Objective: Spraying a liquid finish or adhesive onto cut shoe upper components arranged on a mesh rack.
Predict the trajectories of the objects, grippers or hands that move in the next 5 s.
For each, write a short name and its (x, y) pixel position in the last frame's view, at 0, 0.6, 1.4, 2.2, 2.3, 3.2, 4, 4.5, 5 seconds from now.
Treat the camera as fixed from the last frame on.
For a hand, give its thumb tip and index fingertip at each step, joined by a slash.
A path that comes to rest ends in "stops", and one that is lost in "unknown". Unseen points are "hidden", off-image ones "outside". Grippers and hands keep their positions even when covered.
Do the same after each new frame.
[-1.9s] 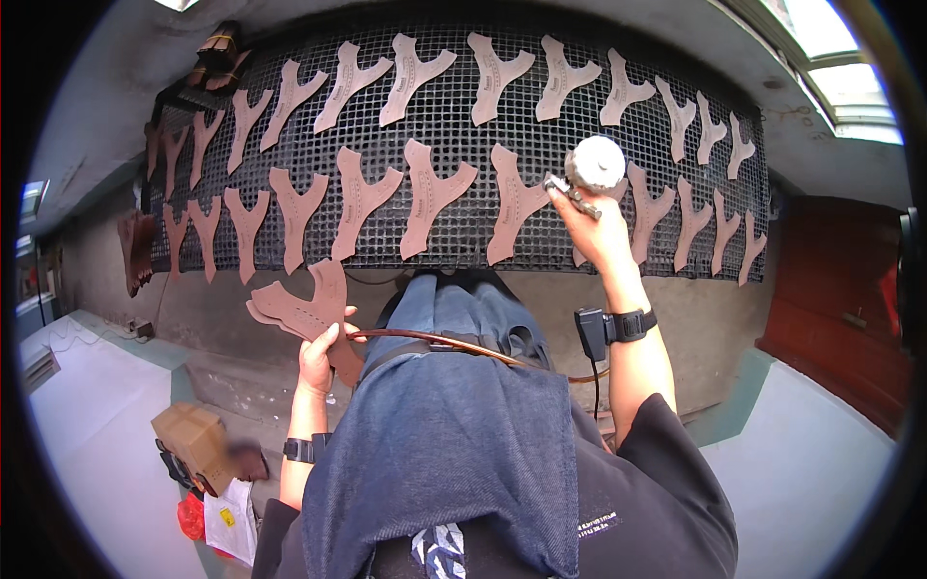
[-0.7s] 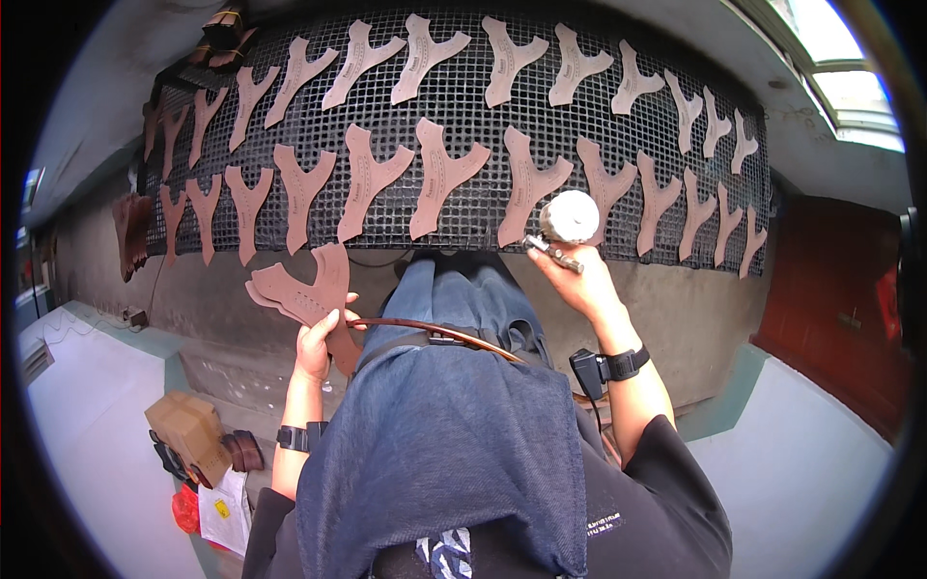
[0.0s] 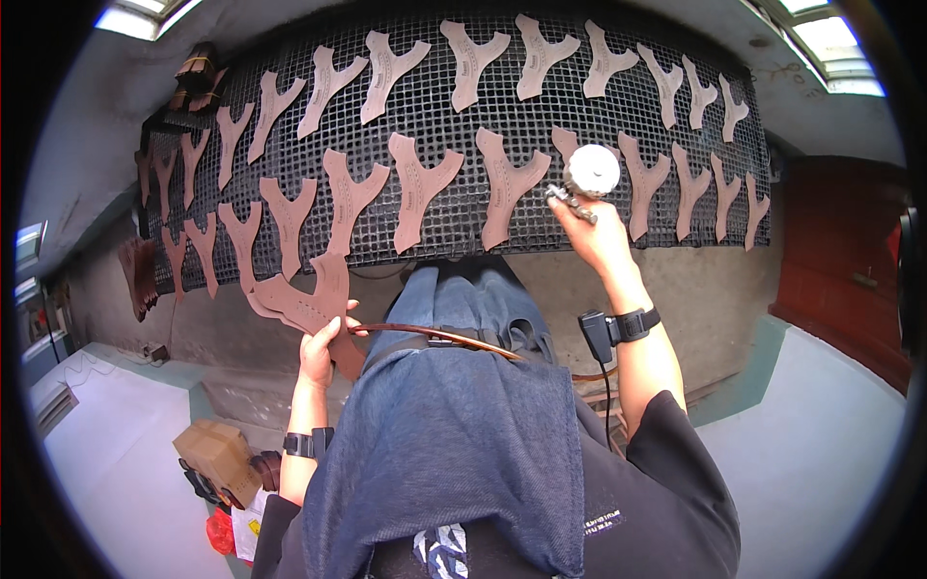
spray gun with white cup: (588, 179) (605, 150) (492, 181) (503, 121) (499, 116) (445, 240) (536, 143) (486, 195) (422, 203)
bunch of brown shoe uppers: (313, 304) (318, 301) (248, 324) (251, 310) (250, 309) (248, 313) (251, 311) (237, 309) (217, 323)
brown air hose: (442, 334) (451, 321) (345, 348) (358, 330) (357, 328) (347, 344) (362, 336) (331, 343) (290, 354)
left hand: (336, 318)/(351, 303) (344, 314)/(357, 299) (266, 336)/(282, 321) (269, 321)/(287, 308) (269, 321)/(287, 308) (265, 327)/(283, 312) (270, 325)/(288, 312) (252, 325)/(269, 311) (231, 336)/(247, 323)
right hand: (553, 206)/(562, 210) (571, 173)/(576, 169) (449, 207)/(462, 203) (458, 147)/(472, 146) (455, 141)/(469, 141) (419, 280)/(437, 275) (492, 165)/(505, 167) (443, 223)/(460, 220) (379, 226)/(397, 221)

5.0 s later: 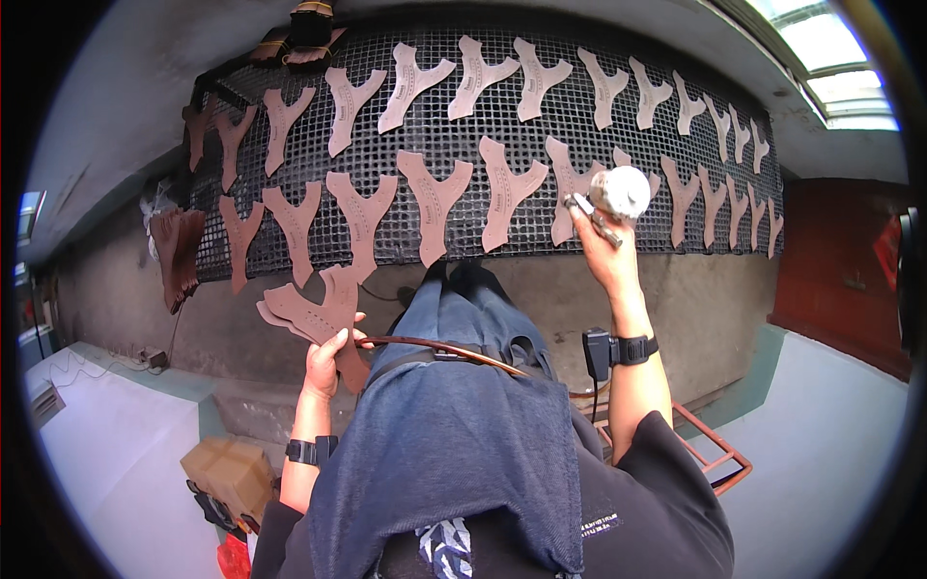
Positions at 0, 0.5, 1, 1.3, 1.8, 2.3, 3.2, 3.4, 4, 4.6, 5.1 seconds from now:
spray gun with white cup: (616, 200) (586, 167) (571, 118) (552, 159) (552, 250) (593, 181) (542, 213) (524, 193) (515, 142) (461, 138) (480, 249)
bunch of brown shoe uppers: (317, 314) (316, 304) (315, 320) (312, 330) (311, 326) (317, 322) (290, 359) (283, 372) (286, 361) (284, 373) (282, 362)
brown air hose: (446, 346) (451, 324) (456, 326) (446, 340) (439, 354) (453, 346) (408, 373) (399, 380) (409, 360) (402, 363) (396, 373)
left hand: (342, 330)/(357, 316) (341, 318)/(355, 305) (343, 332)/(355, 317) (338, 343)/(351, 326) (336, 343)/(349, 328) (344, 337)/(358, 322) (316, 372)/(327, 356) (307, 384)/(318, 367) (311, 371)/(323, 353) stops
right hand: (575, 214)/(579, 213) (552, 192)/(558, 194) (536, 140)/(540, 143) (523, 192)/(533, 194) (524, 284)/(535, 282) (558, 205)/(567, 210) (504, 238)/(515, 243) (483, 218)/(497, 223) (479, 171)/(492, 171) (434, 180)/(445, 172) (458, 292)/(474, 284)

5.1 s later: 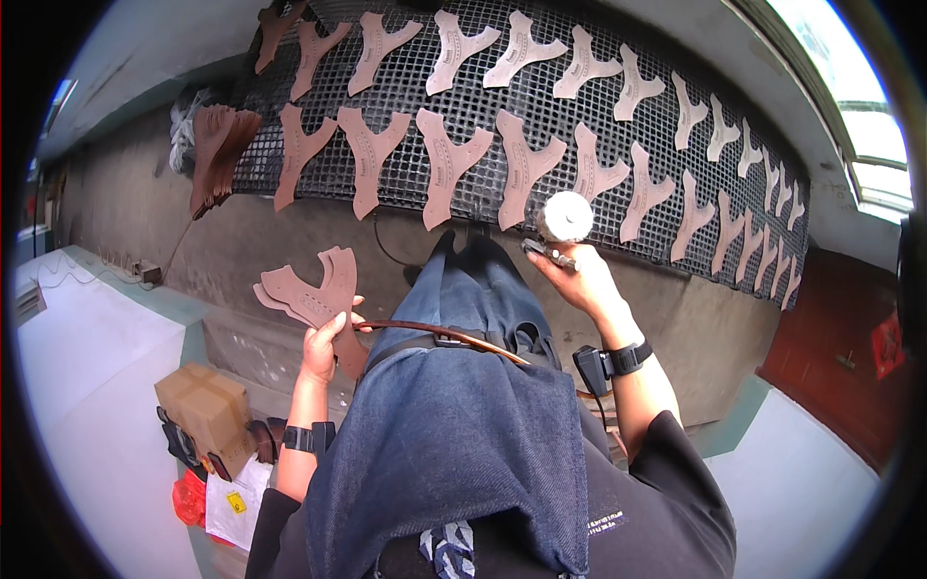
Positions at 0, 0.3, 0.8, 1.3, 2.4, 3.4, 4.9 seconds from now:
spray gun with white cup: (562, 226) (581, 213) (639, 141) (617, 176) (543, 116) (483, 212) (506, 204)
bunch of brown shoe uppers: (316, 297) (317, 290) (303, 285) (291, 281) (261, 279) (260, 291) (242, 268)
brown air hose: (446, 331) (448, 329) (471, 315) (428, 307) (387, 300) (371, 322) (348, 305)
right hand: (533, 261)/(545, 258) (547, 243)/(558, 244) (603, 151)/(605, 155) (573, 190)/(579, 196) (502, 142)/(516, 140) (452, 250)/(472, 249) (463, 234)/(486, 235)

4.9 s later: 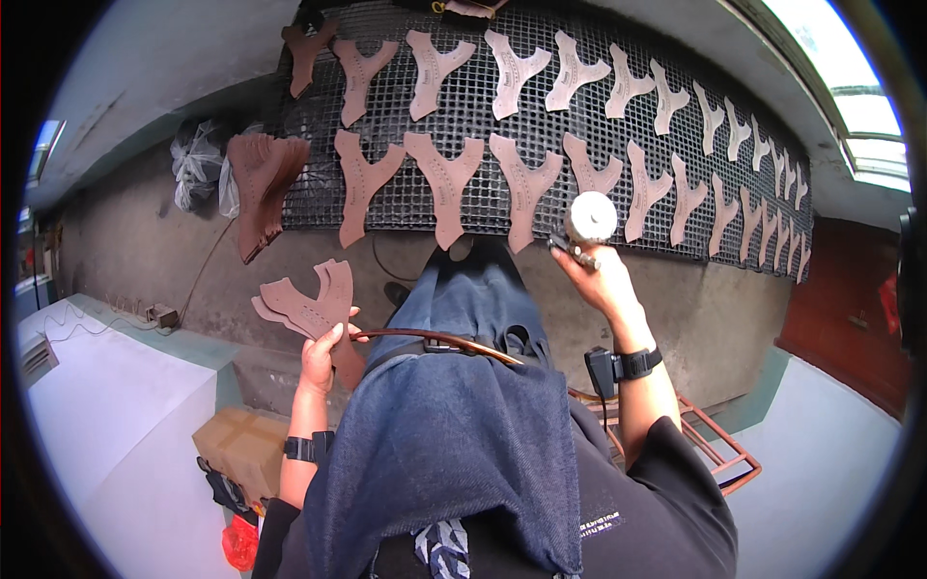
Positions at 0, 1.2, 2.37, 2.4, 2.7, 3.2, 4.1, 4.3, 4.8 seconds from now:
spray gun with white cup: (588, 226) (528, 103) (525, 232) (524, 230) (526, 155) (534, 113) (452, 167) (431, 121) (443, 110)
bunch of brown shoe uppers: (313, 310) (291, 323) (287, 328) (287, 327) (285, 323) (291, 321) (241, 322) (233, 320) (234, 317)
brown air hose: (446, 337) (426, 308) (411, 342) (412, 341) (420, 330) (424, 313) (337, 338) (332, 332) (337, 314)
left hand: (337, 327)/(351, 312) (317, 334)/(330, 318) (309, 342)/(324, 326) (310, 342)/(325, 327) (308, 336)/(321, 321) (315, 332)/(327, 318) (257, 335)/(271, 322) stops
right hand: (554, 257)/(569, 255) (492, 132)/(506, 132) (492, 271)/(514, 270) (492, 270)/(514, 268) (492, 190)/(509, 189) (493, 143)/(504, 148) (408, 196)/(423, 188) (390, 154)/(413, 160) (403, 138)/(421, 141)

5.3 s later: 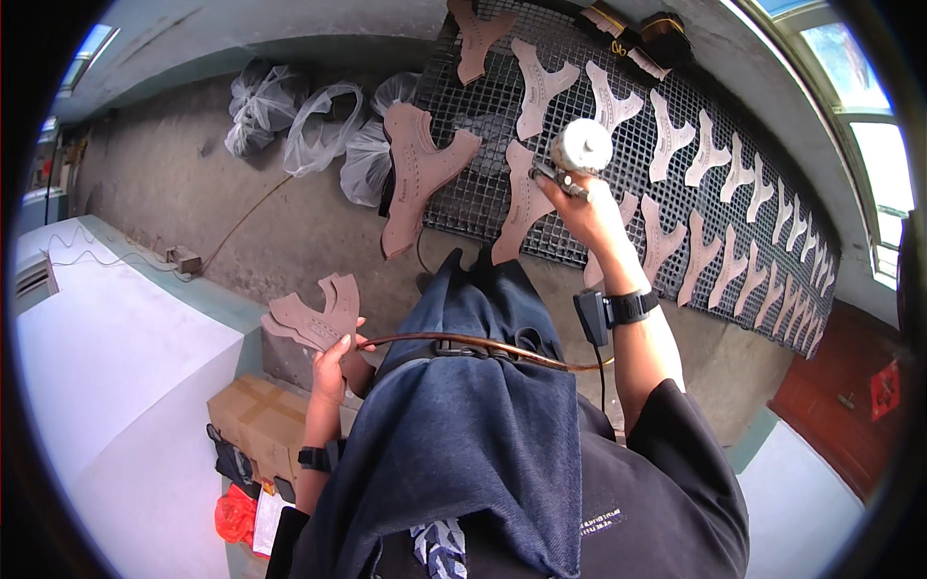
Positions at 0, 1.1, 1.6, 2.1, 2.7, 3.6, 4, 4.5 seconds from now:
spray gun with white cup: (579, 153) (604, 209) (657, 186) (623, 161) (646, 266) (691, 425) (685, 453) (707, 469)
bunch of brown shoe uppers: (322, 320) (319, 307) (331, 299) (336, 318) (368, 310) (627, 334) (703, 356) (769, 371)
brown air hose: (466, 339) (461, 347) (481, 330) (487, 328) (500, 359) (641, 403) (669, 410) (724, 411)
left hand: (345, 338)/(359, 322) (341, 327)/(356, 314) (354, 320)/(368, 306) (365, 335)/(375, 320) (392, 332)/(404, 317) (619, 359)/(613, 357) (691, 372)/(687, 371) (763, 379)/(758, 381)
right hand: (542, 180)/(551, 177) (565, 231)/(579, 235) (614, 194)/(619, 201) (587, 177)/(593, 186) (604, 282)/(610, 276) (677, 418)/(678, 411) (678, 445)/(676, 441) (707, 456)/(700, 453)

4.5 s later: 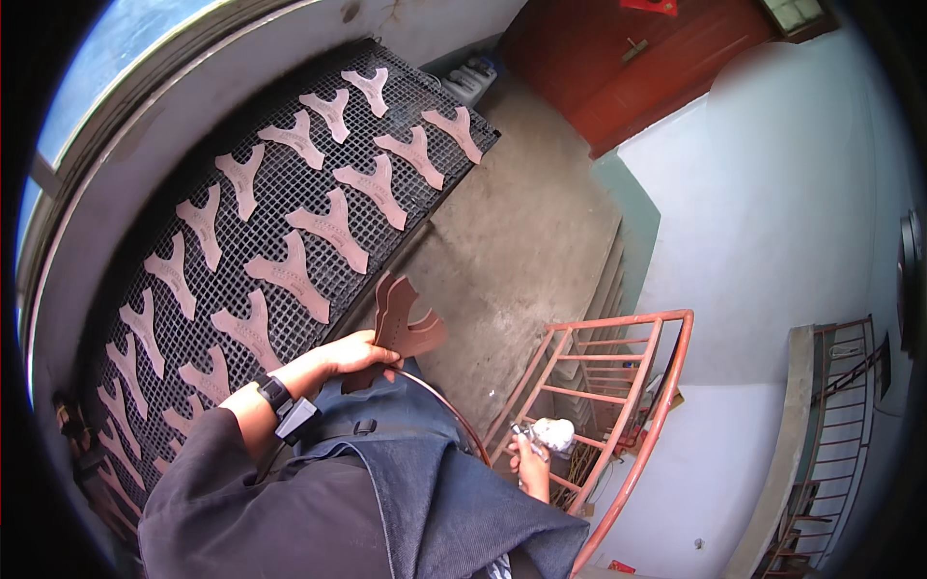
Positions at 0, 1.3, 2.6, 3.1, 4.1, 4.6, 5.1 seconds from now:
spray gun with white cup: (547, 436) (422, 82) hidden hidden hidden hidden hidden
bunch of brown shoe uppers: (398, 330) (445, 444) (460, 409) (472, 399) (507, 421) (507, 496) (476, 508)
brown air hose: (449, 408) (469, 207) (478, 148) (478, 148) hidden hidden hidden
Y-shaped shoe upper piece: (369, 90) (369, 90) (366, 88) (332, 97) (288, 134) (256, 170) (206, 217)
Y-shaped shoe upper piece: (329, 113) (329, 113) (329, 113) (329, 113) (288, 134) (256, 170) (207, 216)
Y-shaped shoe upper piece: (295, 139) (295, 139) (295, 139) (295, 139) (290, 134) (256, 170) (207, 216)
Y-shaped shoe upper piece: (242, 178) (242, 178) (242, 178) (242, 178) (242, 178) (261, 166) (205, 218)
left hand: (398, 358)/(400, 364) (451, 428)/(450, 421) (474, 389)/(477, 385) (482, 378)/(482, 373) (511, 400)/(507, 393) (509, 477)/(505, 469) (480, 490)/(479, 481)
right hand: (520, 437)/(513, 439) (406, 94)/(409, 99) (380, 101)/(365, 104) (345, 116)/(335, 117) (282, 163)/(272, 163) (259, 187)/(243, 181) (218, 226)/(207, 236)

